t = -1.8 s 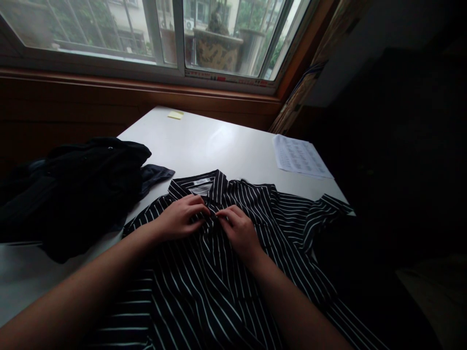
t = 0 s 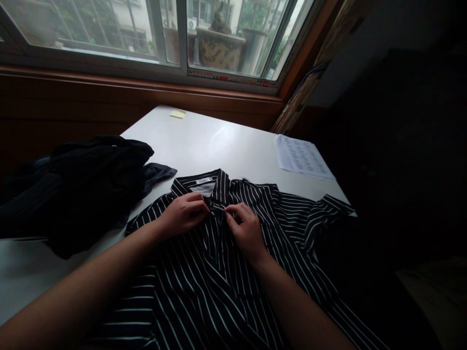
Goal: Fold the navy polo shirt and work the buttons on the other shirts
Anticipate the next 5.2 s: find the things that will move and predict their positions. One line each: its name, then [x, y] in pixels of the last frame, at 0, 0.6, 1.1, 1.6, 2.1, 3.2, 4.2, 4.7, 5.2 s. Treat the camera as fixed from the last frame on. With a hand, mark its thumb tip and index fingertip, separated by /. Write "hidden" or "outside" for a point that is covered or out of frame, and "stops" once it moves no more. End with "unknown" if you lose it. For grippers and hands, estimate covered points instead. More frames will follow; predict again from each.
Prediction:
black shirt with white stripes: [223, 268] [223, 268] [223, 269] [223, 269] [223, 269] [223, 277] [227, 285] [230, 275] [229, 272]
left hand: [207, 214]/[210, 215] [209, 220]/[218, 218] [211, 226]/[215, 223] [211, 224]/[213, 225] [211, 218]/[212, 221] [210, 218]/[209, 220] [223, 255]/[226, 245] [223, 252]/[223, 252] [224, 251]/[227, 249]
right hand: [229, 214]/[225, 213] [229, 215]/[226, 214] [229, 215]/[226, 214] [229, 215]/[226, 214] [234, 214]/[232, 213] [224, 244]/[217, 245] [238, 252]/[232, 248] [246, 253]/[238, 253] [244, 255]/[237, 254]

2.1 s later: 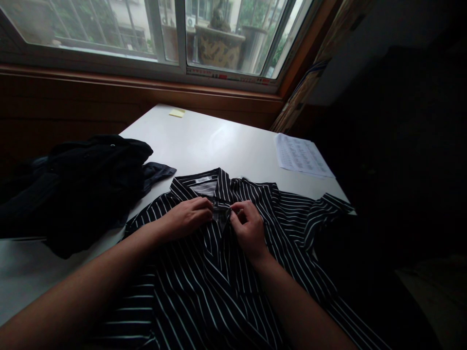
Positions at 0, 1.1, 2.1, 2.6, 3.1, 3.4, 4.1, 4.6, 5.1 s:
black shirt with white stripes: [223, 268] [223, 276] [227, 284] [230, 274] stops
left hand: [211, 217]/[212, 220] [210, 217]/[209, 219] [223, 254]/[226, 244] [223, 251]/[223, 251] [224, 250]/[227, 248] [223, 247]/[222, 248] [223, 251]/[223, 249] [222, 249]/[224, 248] [218, 242]/[227, 239]
right hand: [233, 213]/[232, 212] [224, 243]/[217, 245] [238, 251]/[232, 248] [247, 252]/[238, 252] [244, 254]/[237, 253] [240, 258]/[230, 251] [243, 256]/[234, 253] [244, 253]/[237, 251] [239, 249]/[232, 251]

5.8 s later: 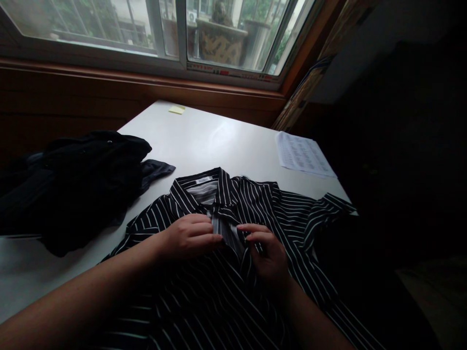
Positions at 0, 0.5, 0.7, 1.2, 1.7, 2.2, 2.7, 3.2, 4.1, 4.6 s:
left hand: [217, 244]/[222, 241] [219, 244]/[221, 241] [220, 245]/[222, 237] [218, 242]/[226, 239] [220, 244]/[225, 239] [220, 241]/[222, 236] [219, 238]/[218, 235] [218, 237]/[216, 236] [207, 234]/[206, 233] [184, 219]/[198, 210]
right hand: [250, 242]/[249, 241] [248, 243]/[246, 237] [247, 243]/[242, 236] [246, 242]/[237, 238] [251, 238]/[242, 237] [258, 236]/[251, 234] [261, 226]/[254, 225] [255, 227]/[250, 230] [269, 240]/[263, 232] [244, 268]/[240, 264]

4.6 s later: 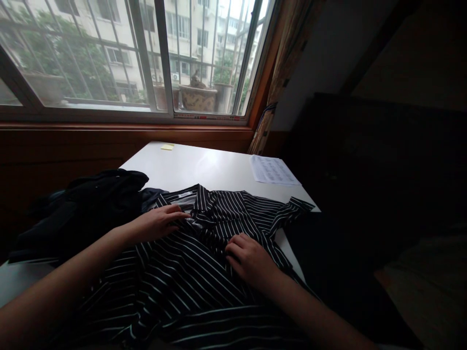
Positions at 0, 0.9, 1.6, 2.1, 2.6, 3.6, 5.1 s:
black shirt with white stripes: [208, 264] [211, 265] [207, 274] stops
left hand: [179, 227]/[190, 219] outside [200, 256]/[197, 259] [198, 261]/[197, 263] [202, 256]/[208, 252] [203, 253]/[205, 251] [200, 258]/[202, 258]
right hand: [229, 259]/[225, 255] [238, 248]/[236, 251] [208, 258]/[214, 256] [215, 255]/[215, 257] [213, 260]/[215, 262] [214, 253]/[212, 259] [213, 266]/[207, 267]

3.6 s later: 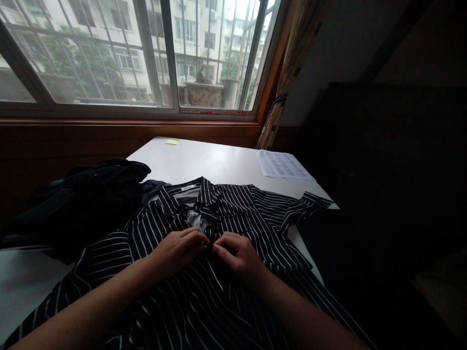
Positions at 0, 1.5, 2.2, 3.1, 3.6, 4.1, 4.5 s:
left hand: [204, 247]/[206, 245] [201, 252]/[203, 253] [201, 253]/[200, 252] [199, 260]/[204, 257] [201, 264]/[208, 255] [198, 261]/[205, 259] [200, 261]/[198, 271]
right hand: [216, 248]/[214, 254] [214, 262]/[208, 262] [215, 257]/[209, 244] [218, 257]/[215, 256] [219, 260]/[218, 260] stops

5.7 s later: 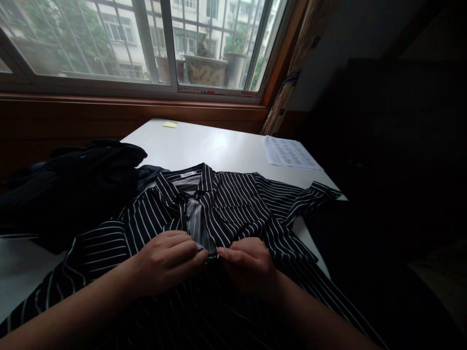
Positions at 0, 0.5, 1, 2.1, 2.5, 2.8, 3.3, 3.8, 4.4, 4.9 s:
left hand: [201, 259]/[206, 258] [194, 268]/[210, 261] [201, 264]/[191, 279] [203, 263]/[210, 251] [202, 260]/[209, 252] [199, 260]/[206, 257] [198, 265]/[205, 263] [198, 266]/[202, 265] [198, 264]/[201, 265] [190, 239]/[189, 242]
right hand: [224, 258]/[218, 256] [226, 267]/[219, 271] [221, 263]/[212, 262] [222, 258]/[218, 257] [221, 260]/[214, 256] [221, 260]/[211, 257] stops

